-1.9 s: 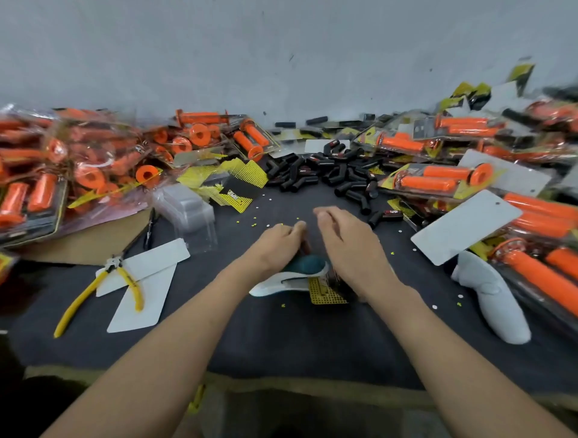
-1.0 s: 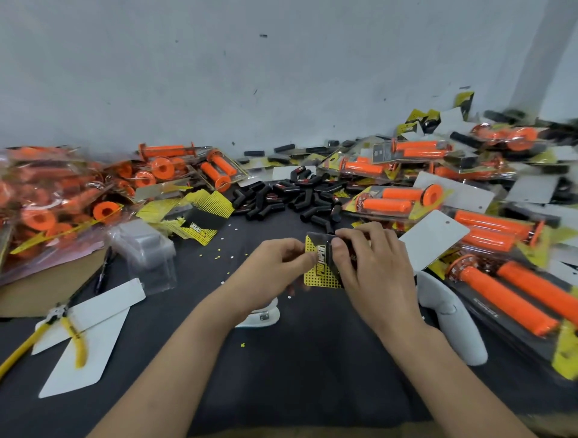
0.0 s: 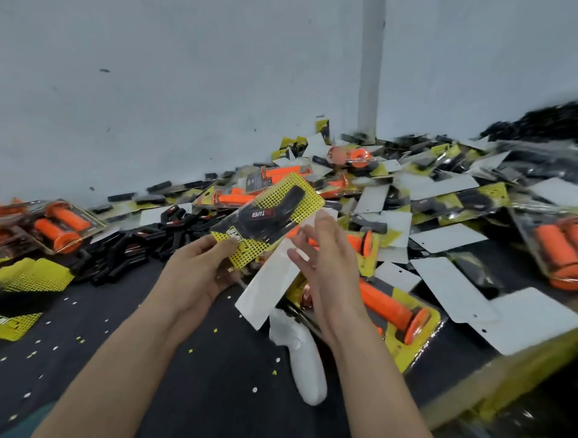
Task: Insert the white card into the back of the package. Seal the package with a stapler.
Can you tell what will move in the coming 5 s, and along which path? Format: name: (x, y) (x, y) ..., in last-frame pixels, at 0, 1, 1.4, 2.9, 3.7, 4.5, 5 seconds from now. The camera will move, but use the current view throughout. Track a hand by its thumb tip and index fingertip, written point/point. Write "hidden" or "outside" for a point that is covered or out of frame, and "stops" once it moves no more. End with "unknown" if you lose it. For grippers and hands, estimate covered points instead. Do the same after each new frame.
clear plastic blister shell: hidden hidden hidden (178, 352) (160, 356) (200, 339) (193, 340)
black angled tool with label: hidden hidden hidden hidden (129, 322) (192, 331) (191, 341)
left hand: (237, 243)/(242, 245) outside outside (124, 275)/(115, 266) (114, 326)/(138, 336) (182, 331)/(177, 321) (174, 333)/(183, 331)
right hand: (318, 212)/(320, 211) (73, 313)/(82, 286) (58, 316)/(62, 294) (177, 318)/(154, 316) (136, 292)/(142, 273) (224, 309)/(199, 287) (214, 301)/(193, 289)

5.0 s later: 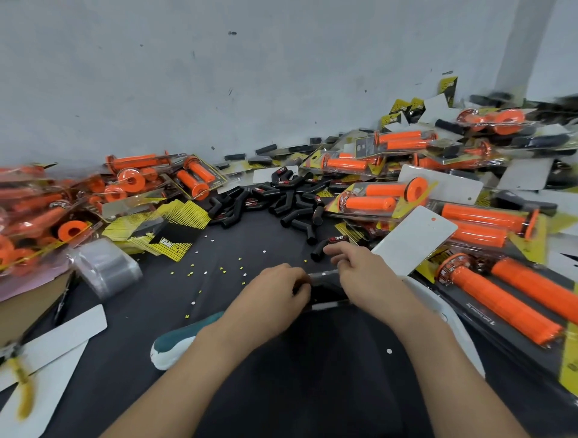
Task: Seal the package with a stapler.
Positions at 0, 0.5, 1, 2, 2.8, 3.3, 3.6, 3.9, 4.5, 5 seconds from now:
clear plastic blister shell: (323, 291) (299, 291) (299, 291) (286, 292) (283, 285) (285, 285) (286, 285) (286, 284) (274, 288) (289, 286)
black angled tool with label: (323, 291) (308, 293) (308, 293) (294, 286) (292, 285) (298, 290) (299, 288) (297, 287) hidden hidden
yellow and black card with white back: hidden (179, 223) (199, 198) (238, 288) (231, 282) (229, 277) (229, 279) (240, 284) (264, 287) (287, 284)
left hand: (307, 280)/(312, 281) (177, 240)/(139, 233) (182, 217)/(177, 217) (225, 299)/(236, 296) (217, 297)/(231, 285) (203, 296)/(218, 279) (212, 297)/(225, 281) (226, 296)/(236, 279) (224, 263)/(213, 271) (246, 283)/(249, 286)
right hand: (343, 259)/(322, 244) (330, 235)/(311, 228) (310, 221)/(301, 220) (293, 277)/(288, 264) (282, 285)/(285, 259) (278, 292)/(279, 291) (278, 290)/(279, 291) (280, 289)/(284, 284) (309, 253)/(318, 228) (320, 283)/(329, 279)

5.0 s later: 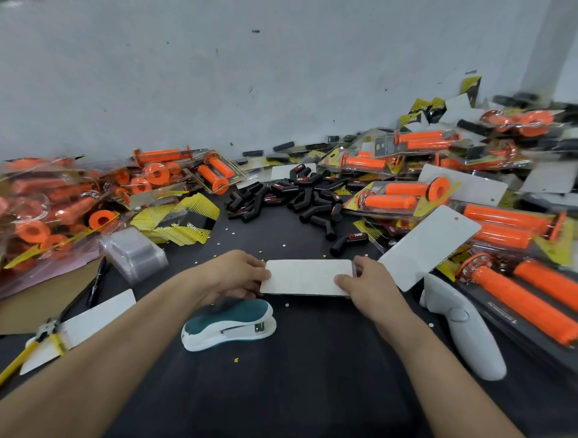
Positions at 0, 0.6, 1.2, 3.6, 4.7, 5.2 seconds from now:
clear plastic blister shell: (310, 279) (318, 259) (324, 310) (308, 313) (346, 246) (381, 226)
black angled tool with label: hidden (321, 258) (323, 306) hidden (350, 249) (408, 222)
yellow and black card with white back: (307, 277) (316, 265) (324, 313) (306, 316) (344, 247) (379, 227)
left hand: (269, 275)/(271, 277) (265, 261)/(271, 262) (259, 256)/(269, 281) (260, 278)/(263, 274) (307, 248)/(314, 253) (357, 237)/(360, 235)
right hand: (341, 277)/(349, 274) (350, 233)/(337, 248) (345, 292)/(345, 277) (251, 262)/(240, 252) (373, 226)/(390, 199) (456, 185)/(461, 174)

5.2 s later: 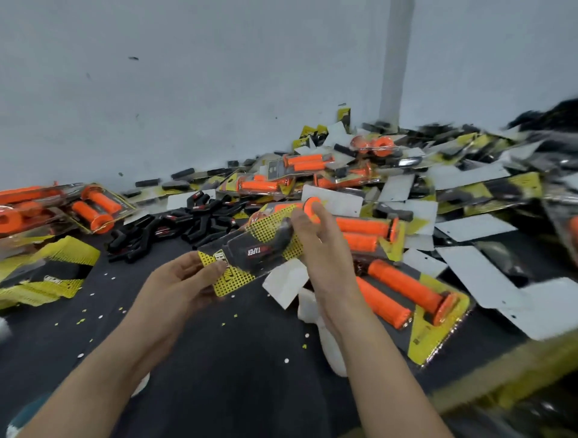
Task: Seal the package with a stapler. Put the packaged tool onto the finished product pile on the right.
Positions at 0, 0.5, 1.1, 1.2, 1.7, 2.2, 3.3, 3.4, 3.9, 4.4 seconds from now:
clear plastic blister shell: hidden hidden hidden hidden hidden hidden outside outside (102, 258) (212, 311)
clear plastic blister shell: hidden hidden hidden hidden hidden hidden outside outside (114, 258) (55, 321)
left hand: (223, 267)/(230, 263) (346, 173)/(338, 185) (39, 284)/(40, 280) (17, 294)/(17, 291) outside outside outside outside (50, 274)/(63, 268) (184, 269)/(186, 269)
right hand: (297, 208)/(308, 197) (361, 201)/(366, 191) (106, 284)/(109, 262) (95, 295)/(94, 275) (95, 291)/(91, 279) (98, 290)/(92, 281) (94, 292)/(85, 282) (99, 292)/(91, 282) (127, 253)/(127, 257) (208, 299)/(207, 291)

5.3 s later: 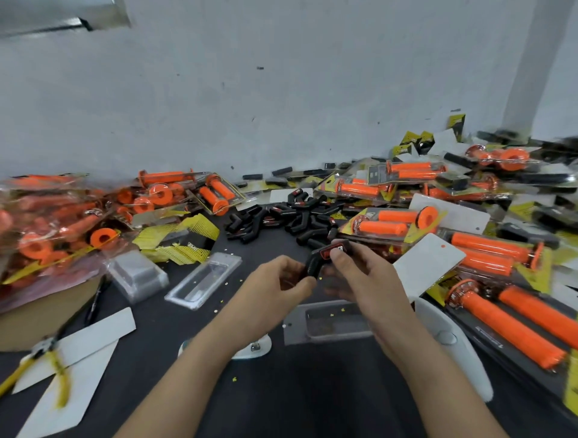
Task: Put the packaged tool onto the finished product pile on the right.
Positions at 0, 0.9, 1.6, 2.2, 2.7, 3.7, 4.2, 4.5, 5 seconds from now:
black angled tool with label: (325, 255) (341, 252) (338, 315) (340, 324) (329, 326) stops
yellow and black card with white back: hidden hidden hidden hidden (203, 239) (195, 232) (269, 211) (297, 251) (302, 263)
left hand: (314, 277)/(309, 276) (331, 248)/(335, 243) (329, 317)/(336, 302) (329, 309)/(336, 310) (326, 242)/(319, 252) (183, 234)/(171, 246) (234, 233)/(240, 228) (241, 283)/(263, 258) (255, 266)/(263, 264)
right hand: (334, 249)/(328, 243) (353, 243)/(342, 236) (365, 274)/(355, 258) (364, 275)/(350, 265) (384, 236)/(371, 224) (295, 237)/(287, 228) (309, 227)/(302, 236) (330, 246)/(321, 242) (339, 253)/(328, 247)

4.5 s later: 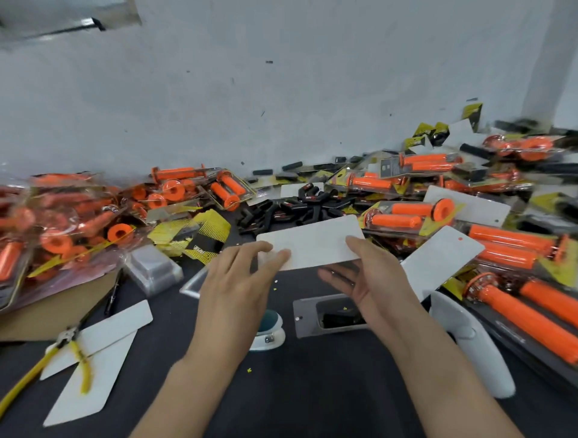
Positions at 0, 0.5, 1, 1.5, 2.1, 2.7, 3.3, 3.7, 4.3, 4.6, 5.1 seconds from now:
clear plastic blister shell: (336, 314) (336, 314) (336, 314) (336, 314) (336, 314) (336, 314) (357, 331) (362, 339) (368, 338) (363, 339) (348, 337)
black angled tool with label: (344, 319) (344, 319) (344, 319) (344, 319) (344, 319) (344, 319) (354, 348) (354, 352) (362, 352) hidden hidden
yellow and black card with white back: (311, 243) (316, 255) (311, 258) (292, 256) (298, 257) (298, 259) (282, 390) (267, 381) (298, 371) (314, 368) (334, 353)
left hand: (254, 276)/(276, 251) (268, 259)/(276, 257) (266, 259)/(278, 279) (253, 258)/(259, 256) (244, 279)/(252, 255) (294, 276)/(292, 257) (267, 393)/(275, 375) (256, 409)/(257, 377) (296, 395)/(288, 362) (319, 390)/(306, 340) (336, 358)/(330, 318)
right hand: (343, 239)/(335, 235) (353, 245)/(342, 239) (348, 247)/(341, 241) (326, 252)/(321, 247) (332, 245)/(326, 239) (344, 234)/(330, 238) (343, 348)/(323, 330) (347, 353)/(325, 332) (344, 347)/(326, 321) (350, 335)/(330, 307) (356, 332)/(370, 287)

